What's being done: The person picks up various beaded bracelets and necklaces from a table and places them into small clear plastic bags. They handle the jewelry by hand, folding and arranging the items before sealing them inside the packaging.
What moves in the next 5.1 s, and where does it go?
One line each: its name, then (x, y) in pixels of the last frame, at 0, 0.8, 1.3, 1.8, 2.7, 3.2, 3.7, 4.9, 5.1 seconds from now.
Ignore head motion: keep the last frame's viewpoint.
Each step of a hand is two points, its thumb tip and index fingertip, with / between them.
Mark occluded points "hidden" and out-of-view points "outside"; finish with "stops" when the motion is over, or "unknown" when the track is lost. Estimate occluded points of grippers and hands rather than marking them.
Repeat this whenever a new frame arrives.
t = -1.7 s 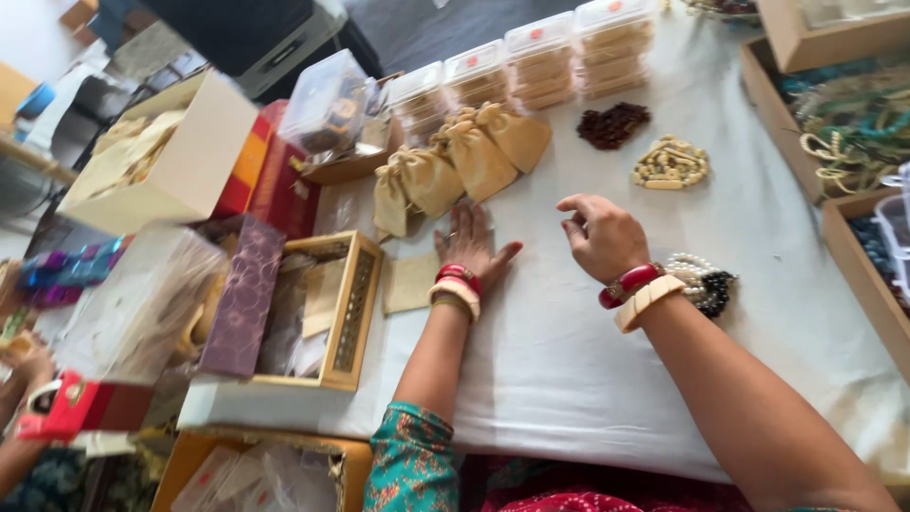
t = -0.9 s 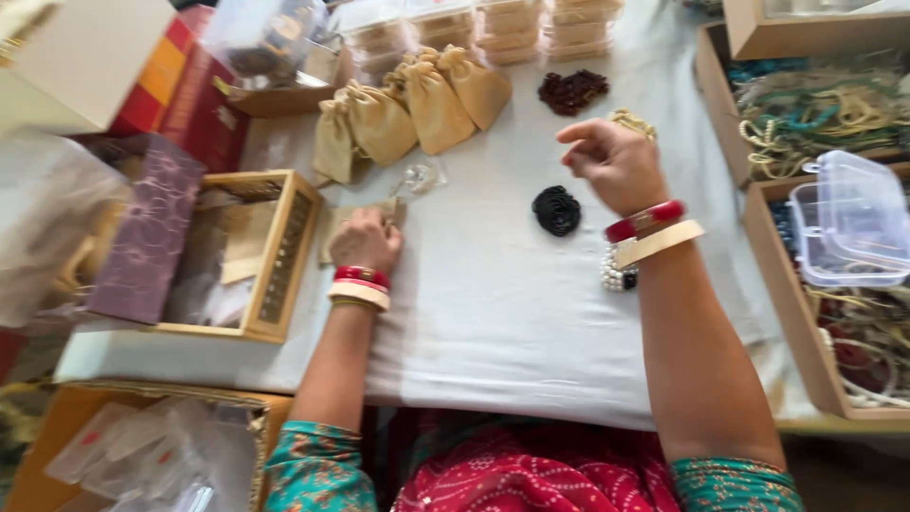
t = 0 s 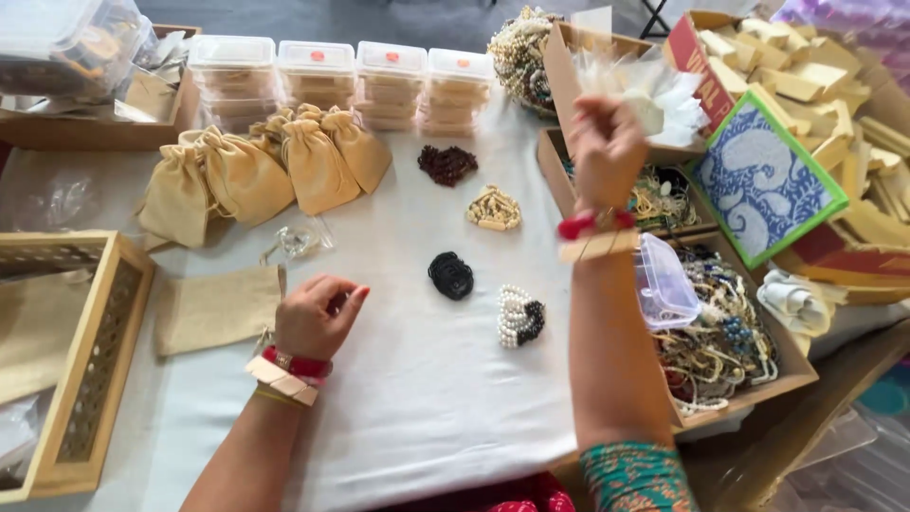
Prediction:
small clear plastic bag: hidden hidden (667, 25) (360, 309) (327, 287) (292, 265) (298, 253) (344, 241) (341, 300)
left hand: (364, 288)/(351, 293) (367, 286)/(359, 292) (363, 283)/(356, 289) (270, 271)/(336, 257) (366, 315)/(350, 324) (352, 306)/(343, 301) (333, 303)/(318, 283) (328, 323)/(325, 288) (267, 319)/(287, 244)
right hand: (583, 113)/(581, 102) (598, 69)/(619, 69) outside (386, 232)/(377, 239) (359, 344)/(344, 297) (411, 276)/(396, 270) (367, 352)/(351, 350) (393, 302)/(379, 246) (353, 358)/(315, 325)

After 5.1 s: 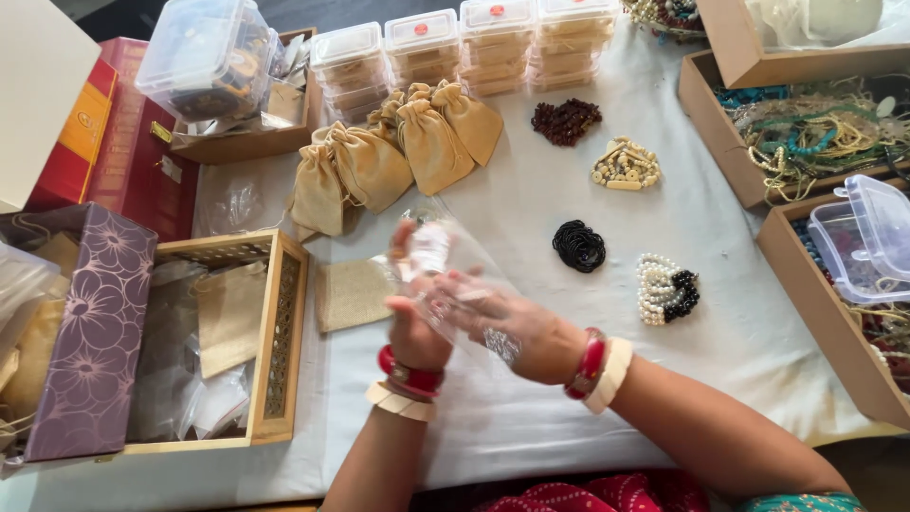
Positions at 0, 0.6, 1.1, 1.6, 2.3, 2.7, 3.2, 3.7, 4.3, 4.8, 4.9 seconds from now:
dark red beaded bracelet: (566, 121) (566, 121) (566, 121) (563, 110) (514, 268) (474, 258) (457, 254) (457, 252) (434, 237) (480, 234) (483, 256)
small clear plastic bag: (455, 277) (471, 296) (421, 261) (419, 254) (421, 237) (426, 235) (429, 235) (423, 238) (438, 231) (466, 198) (466, 222)
left hand: (391, 304)/(401, 226) (440, 289)/(454, 223) (371, 261)/(392, 222) (359, 259)/(384, 218) (354, 253)/(382, 211) (371, 250)/(396, 213) (352, 259)/(405, 210) (350, 268)/(397, 214) (370, 260)/(431, 210) (430, 260)/(472, 236) (438, 265)/(455, 228)
right hand: (472, 330)/(434, 303) (475, 340)/(443, 289) (524, 212)/(512, 206) (562, 129)/(564, 107) (494, 277)/(480, 263) (462, 227)/(454, 219) (496, 248)/(484, 206) (492, 274)/(489, 244) (451, 298)/(423, 192) (518, 178)/(501, 182) (518, 188)/(501, 189)

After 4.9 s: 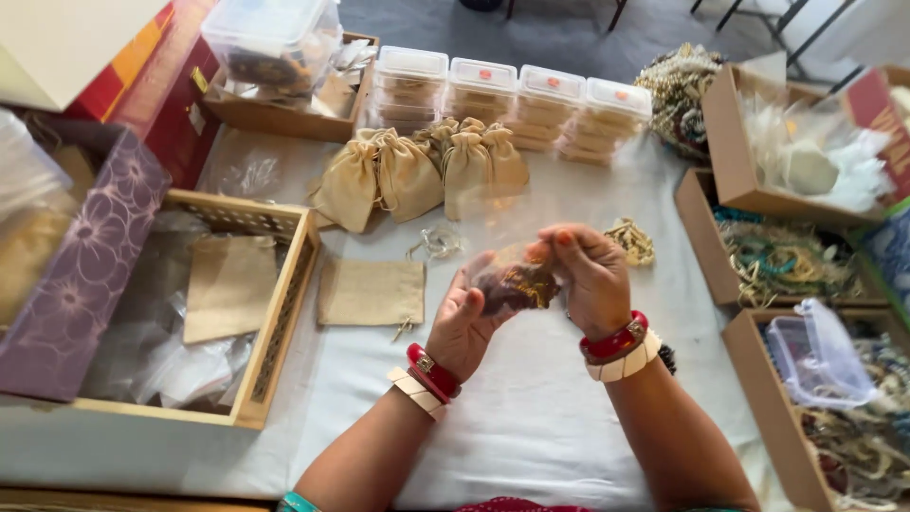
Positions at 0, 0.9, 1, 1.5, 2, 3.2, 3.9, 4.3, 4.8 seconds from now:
dark red beaded bracelet: (515, 289) (509, 298) (510, 298) (531, 293) (522, 293) (540, 292) (548, 287) (524, 277) (593, 195)
small clear plastic bag: (512, 253) (527, 272) (529, 272) (545, 265) (538, 261) (546, 261) (559, 280) (531, 267) (595, 185)
left hand: (479, 284)/(491, 258) (495, 319)/(481, 274) (492, 318)/(473, 273) (462, 273)/(447, 260) (466, 286)/(452, 261) (457, 257)/(455, 257) (488, 287)/(471, 271) (474, 282)/(464, 264) (490, 269)/(477, 256)
right hand: (572, 235)/(553, 233) (518, 295)/(510, 243) (519, 295)/(512, 242) (516, 315)/(521, 257) (494, 346)/(500, 273) (542, 250)/(541, 240) (540, 276)/(546, 261) (527, 277)/(522, 263) (615, 206)/(615, 192)

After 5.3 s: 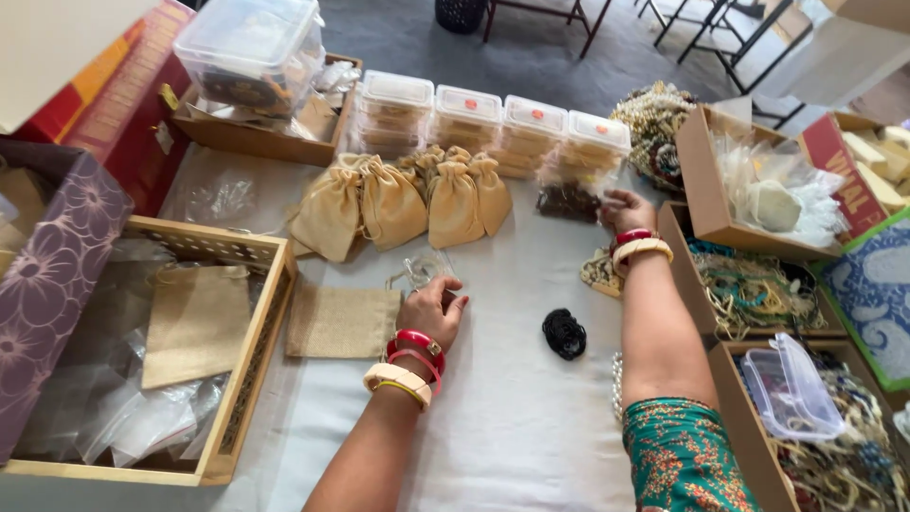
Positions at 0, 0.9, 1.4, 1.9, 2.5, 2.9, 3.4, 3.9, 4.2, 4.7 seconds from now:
small clear plastic bag: hidden hidden hidden hidden (678, 164) (489, 301) (460, 325) (482, 319) (492, 289) (473, 289)
left hand: (464, 298)/(457, 287) (445, 288)/(432, 281) (483, 292)/(478, 291) (482, 288)/(478, 288) (486, 275)/(483, 274) (452, 283)/(453, 275) (435, 284)/(435, 284) (492, 303)/(468, 298) (523, 334)/(522, 312) (484, 298)/(479, 292)
right hand: (604, 209)/(604, 193) (582, 326)/(582, 305) (774, 170)/(769, 168) (764, 138)/(763, 141) (701, 179)/(692, 205) (485, 348)/(489, 343) (512, 309)/(518, 290) (478, 355)/(475, 312) (522, 302)/(515, 292) (503, 339)/(496, 327)

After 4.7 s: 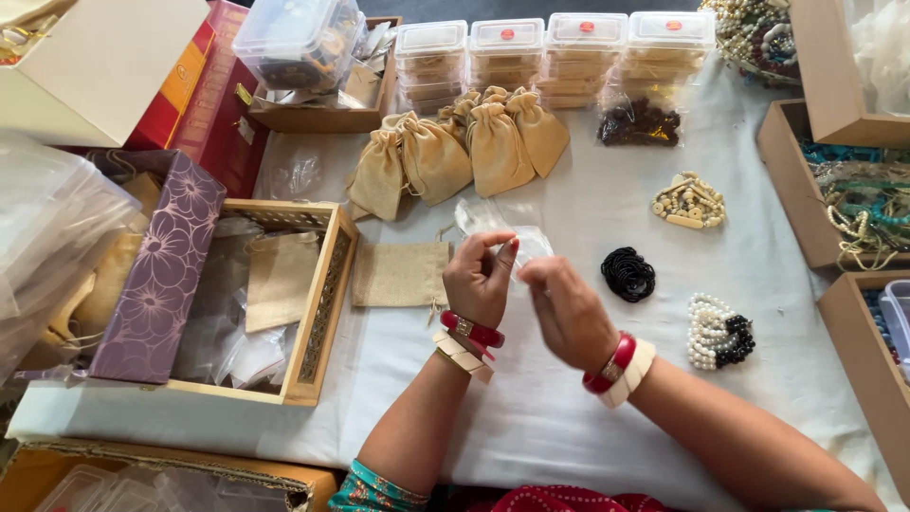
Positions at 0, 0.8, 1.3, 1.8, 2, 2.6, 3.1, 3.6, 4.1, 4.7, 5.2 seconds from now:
cream beaded bracelet: (688, 202) (688, 202) (688, 202) (688, 202) (655, 200) (567, 277) (557, 282) (556, 270) (514, 277) (537, 284) (559, 272)
small clear plastic bag: (503, 236) (511, 246) (528, 272) (476, 257) (484, 257) (480, 251) (470, 240) (496, 242) (524, 255) (542, 269) (564, 234)
left hand: (518, 244)/(512, 239) (470, 267)/(422, 203) (510, 260)/(503, 210) (420, 227)/(443, 209) (426, 225)/(448, 206) (404, 235)/(431, 216) (411, 240)/(402, 208) (446, 238)/(446, 215) (450, 240)/(510, 224) (467, 247)/(557, 235) (518, 246)/(527, 248)
right hand: (536, 286)/(527, 274) (534, 299)/(523, 242) (508, 296)/(492, 254) (674, 183)/(696, 139) (646, 222)/(652, 183) (556, 299)/(532, 274) (537, 287)/(533, 267) (544, 282)/(544, 246) (558, 293)/(566, 255) (584, 259)/(573, 243) (628, 211)/(619, 214)

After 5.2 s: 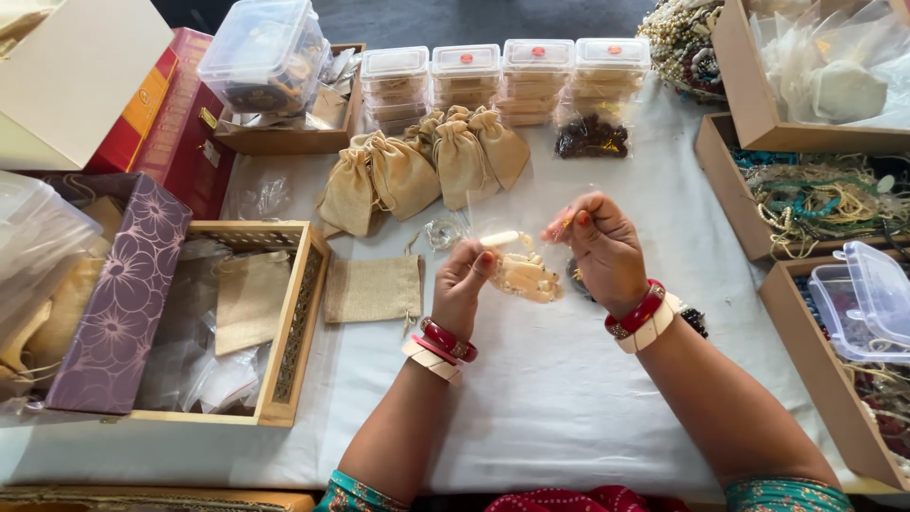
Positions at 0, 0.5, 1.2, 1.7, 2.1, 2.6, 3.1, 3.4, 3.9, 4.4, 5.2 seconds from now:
cream beaded bracelet: (520, 270) (505, 269) (510, 262) (519, 273) (518, 290) (514, 271) (512, 268) (515, 273) (515, 277) (508, 267) (511, 241)
small clear plastic bag: (526, 242) (505, 248) (487, 224) (512, 255) (514, 255) (514, 233) (524, 224) (522, 244) (519, 249) (513, 258) (514, 233)
left hand: (484, 256)/(493, 259) (490, 256)/(482, 240) (458, 241)/(471, 234) (511, 275)/(503, 240) (507, 268)/(508, 253) (503, 270)/(501, 247) (506, 264)/(510, 260) (494, 256)/(496, 257) (471, 246)/(475, 248) (481, 254)/(470, 255) (503, 256)/(497, 249)
right hand: (581, 216)/(574, 219) (538, 242)/(531, 238) (518, 268)/(519, 256) (536, 247)/(531, 244) (533, 266)/(527, 251) (539, 266)/(526, 253) (527, 291)/(513, 252) (542, 266)/(535, 245) (557, 235)/(571, 225) (550, 244)/(549, 230) (544, 248)/(543, 223)

